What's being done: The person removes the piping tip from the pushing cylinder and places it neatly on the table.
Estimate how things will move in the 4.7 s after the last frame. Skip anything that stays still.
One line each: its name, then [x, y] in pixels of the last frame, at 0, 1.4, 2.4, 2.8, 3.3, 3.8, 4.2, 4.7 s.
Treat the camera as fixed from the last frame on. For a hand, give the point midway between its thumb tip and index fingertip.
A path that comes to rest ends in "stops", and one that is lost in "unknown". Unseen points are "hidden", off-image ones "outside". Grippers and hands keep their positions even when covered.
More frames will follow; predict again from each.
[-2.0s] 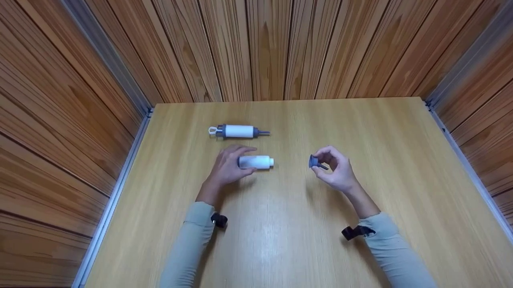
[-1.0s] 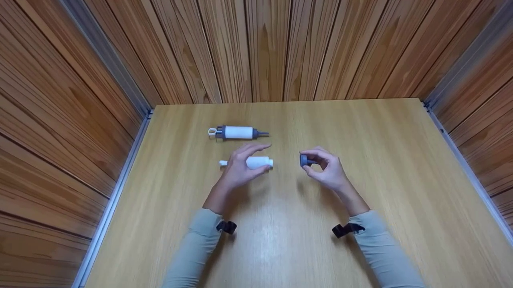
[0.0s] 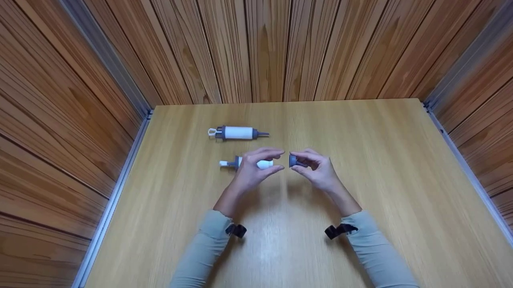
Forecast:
gray piping tip: [301, 164] [295, 165] [290, 163] [290, 163] [290, 163] [279, 162] stops

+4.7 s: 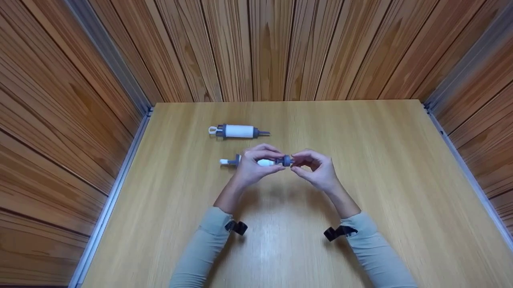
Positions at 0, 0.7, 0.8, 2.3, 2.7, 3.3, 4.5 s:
gray screw collar ring: [287, 161] [291, 161] [291, 160] [304, 158] [316, 155] [338, 151] [346, 150]
gray piping tip: [280, 161] [282, 161] [283, 160] [283, 157] [288, 155] [304, 152] [313, 152]
left hand: [287, 162] [290, 161] [290, 161] [285, 157] [291, 156] [306, 153] [316, 152]
right hand: [296, 163] [297, 163] [298, 162] [311, 159] [323, 158] [345, 154] [352, 152]

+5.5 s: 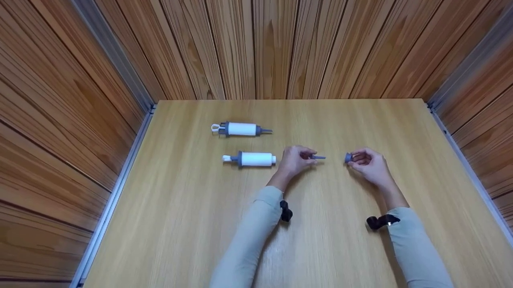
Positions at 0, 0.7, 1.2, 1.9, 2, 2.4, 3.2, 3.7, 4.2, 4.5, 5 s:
left hand: [320, 158] [317, 160] [316, 161] [319, 157] [319, 155] [314, 145] [289, 128] [269, 124] [258, 125] [256, 128] [252, 132]
right hand: [355, 159] [355, 160] [355, 160] [355, 159] [356, 159] [357, 159] [357, 158] [359, 156] [363, 153] [362, 151] [358, 147]

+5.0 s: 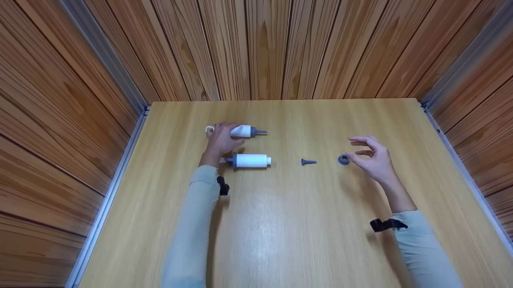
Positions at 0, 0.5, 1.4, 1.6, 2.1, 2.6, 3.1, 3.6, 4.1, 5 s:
white piping syringe with gray nozzle: [236, 131] [233, 133] [229, 139] [229, 138] [228, 138] [232, 136] [235, 134] [242, 137] [252, 140] [263, 155]
left hand: [247, 133] [242, 135] [233, 140] [233, 140] [232, 140] [237, 136] [239, 136] [246, 138] [256, 142] [269, 156]
right hand: [353, 148] [346, 145] [332, 139] [329, 139] [322, 139] [319, 140] [319, 142] [315, 142] [312, 146] [305, 158]

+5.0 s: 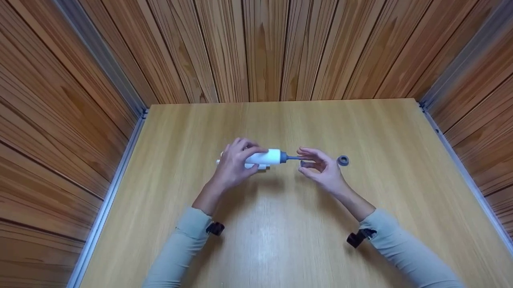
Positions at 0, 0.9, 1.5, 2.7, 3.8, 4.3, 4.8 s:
white piping syringe with gray nozzle: [262, 157] [275, 168] [277, 171] stops
left hand: [268, 158] [280, 171] [281, 173] [281, 174] [278, 176] stops
right hand: [304, 160] [302, 168] [303, 171] stops

